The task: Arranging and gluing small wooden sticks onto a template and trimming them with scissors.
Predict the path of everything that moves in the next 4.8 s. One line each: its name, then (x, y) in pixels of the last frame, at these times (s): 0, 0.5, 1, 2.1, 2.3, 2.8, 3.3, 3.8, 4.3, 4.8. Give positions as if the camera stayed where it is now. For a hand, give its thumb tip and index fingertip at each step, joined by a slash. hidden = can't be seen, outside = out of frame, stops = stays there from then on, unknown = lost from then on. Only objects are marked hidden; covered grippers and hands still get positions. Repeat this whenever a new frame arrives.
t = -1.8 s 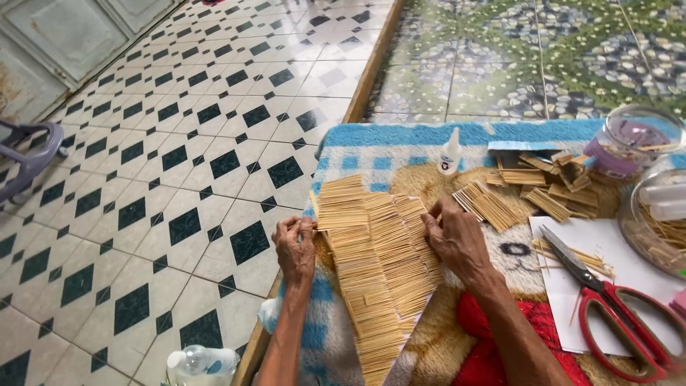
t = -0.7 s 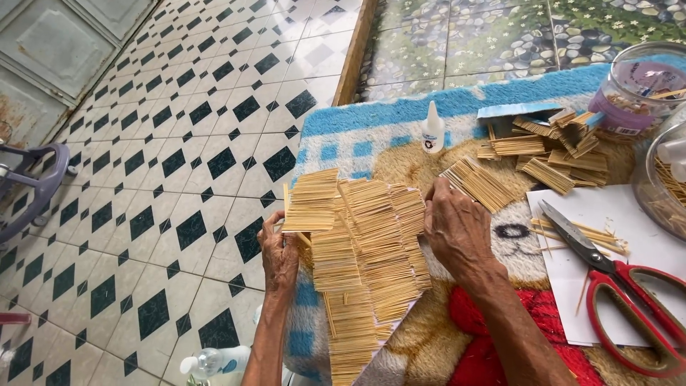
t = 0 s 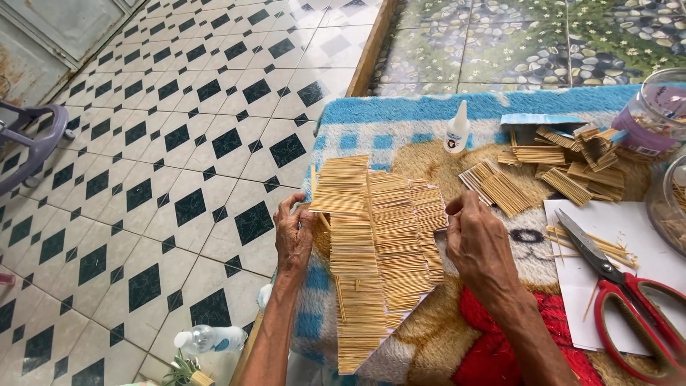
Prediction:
template covered with wooden sticks: (375, 244) (378, 245) (377, 246) (363, 254) (348, 252) (347, 249) (365, 249) (364, 253) (364, 253) (358, 251)
red-handled scissors: (616, 279) (616, 279) (616, 279) (616, 279) (616, 279) (631, 265) (658, 259) (478, 303) (425, 278) (409, 270)
left hand: (313, 209)/(320, 208) (315, 209)/(321, 209) (318, 214)/(326, 211) (311, 215)/(322, 209) (302, 217)/(311, 219) (307, 219)/(312, 210) (289, 212)/(303, 206) (303, 254)/(299, 227) (315, 248)/(304, 221) (317, 252)/(305, 220)
right hand: (458, 219)/(452, 212) (449, 245)/(446, 231) (441, 266)/(437, 243) (483, 318)/(475, 302) (598, 267)/(602, 255) (653, 328)/(679, 296) (674, 309)/(679, 293) (520, 346)/(516, 336) (447, 305)/(448, 303) (428, 296)/(433, 296)

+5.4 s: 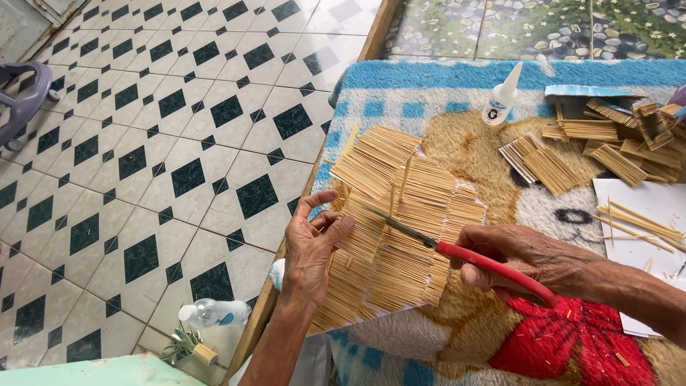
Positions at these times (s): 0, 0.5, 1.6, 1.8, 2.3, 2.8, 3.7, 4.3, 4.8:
red-handled scissors: (441, 248) (440, 246) (438, 247) (438, 246) (435, 245) (430, 244) stops
right hand: (465, 274)/(465, 278) (465, 276)/(469, 278) (457, 269)/(462, 280) (459, 273)/(458, 277) (462, 277)/(457, 274) (459, 278)/(459, 274) (460, 273)/(455, 273) (446, 264)/(453, 269) (447, 262)/(457, 270)

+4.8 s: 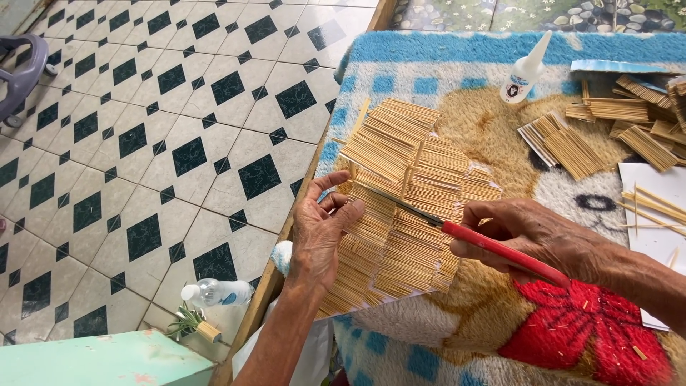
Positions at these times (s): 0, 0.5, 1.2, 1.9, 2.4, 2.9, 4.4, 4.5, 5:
red-handled scissors: (446, 226) (445, 226) (439, 224) (435, 218) (432, 215) (433, 215) (427, 213) (427, 213) (417, 209)
right hand: (460, 248)/(468, 255) (469, 248)/(472, 257) (473, 250)/(461, 258) (467, 247)/(455, 248) (443, 231)/(457, 238) (448, 235)/(455, 242) (431, 235)/(448, 245) (434, 236)/(449, 244) (438, 225)/(427, 228)

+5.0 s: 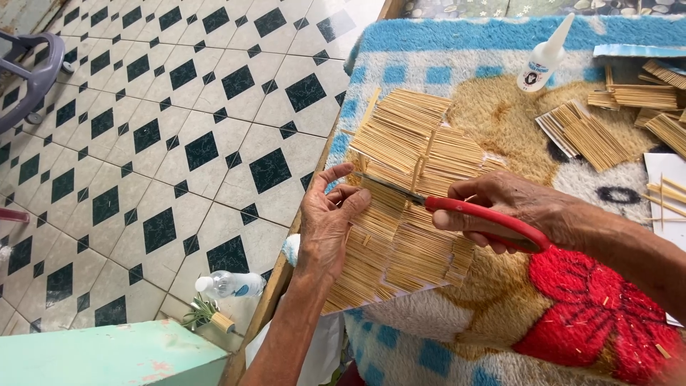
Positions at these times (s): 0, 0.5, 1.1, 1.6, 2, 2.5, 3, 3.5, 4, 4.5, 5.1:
red-handled scissors: (429, 202) (431, 204) (428, 201) (427, 202) (427, 201) (423, 200) (415, 196) (411, 196) stops
right hand: (451, 218)/(440, 221) (441, 225)/(448, 229) (461, 225)/(442, 215) (430, 228)/(457, 227) (436, 226)/(449, 228) (437, 219)/(450, 236) (431, 210)/(451, 234) (410, 218)/(432, 223) (419, 226)/(445, 227) (411, 217)/(441, 229) (416, 225)/(435, 229)

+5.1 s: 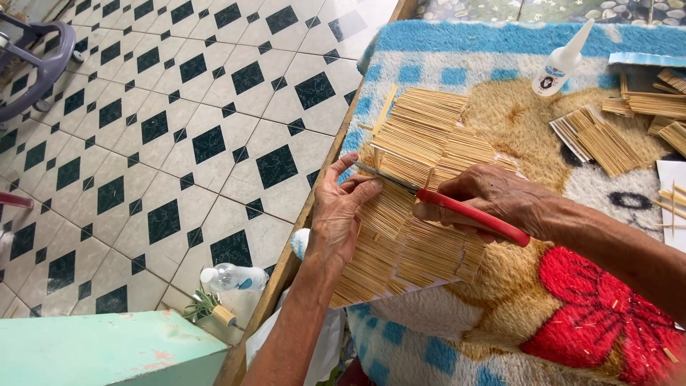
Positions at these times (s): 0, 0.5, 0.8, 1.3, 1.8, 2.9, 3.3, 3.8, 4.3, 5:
red-handled scissors: (421, 193) (420, 196) (421, 193) (421, 191) (428, 192) (424, 190) (422, 192) (418, 190) (443, 203) (426, 194)
left hand: (384, 182)/(356, 153) (383, 183)/(358, 153) (375, 184)/(355, 151) (376, 185)/(354, 151) (379, 184)/(350, 147) (378, 183)/(345, 150) (388, 183)/(348, 150) (388, 178)/(347, 150) (376, 184)/(349, 154) (387, 185)/(338, 144)
right hand: (429, 222)/(447, 227) (430, 217)/(449, 222) (441, 214)/(462, 238) (436, 205)/(460, 236) (448, 202)/(453, 236) (429, 208)/(444, 227) (432, 217)/(451, 225) (424, 209)/(446, 225) (463, 223)/(461, 247) (450, 201)/(446, 236)

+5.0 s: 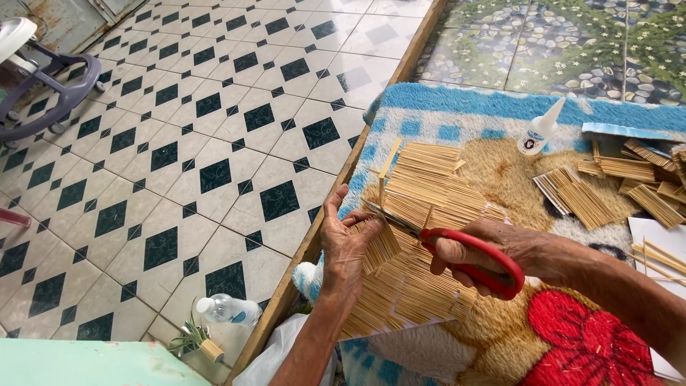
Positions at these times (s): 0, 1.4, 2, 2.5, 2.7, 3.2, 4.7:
left hand: (388, 225)/(344, 184) (386, 219)/(354, 197) (386, 220)/(351, 197) (383, 219)/(353, 198) (383, 220)/(353, 199) (385, 220)/(354, 198) (386, 223)/(346, 191)
right hand: (446, 244)/(441, 275) (417, 251)/(434, 268) (417, 256)/(433, 270) (442, 261)/(449, 276) (430, 252)/(443, 273) (418, 251)/(433, 268) (418, 243)/(429, 267)

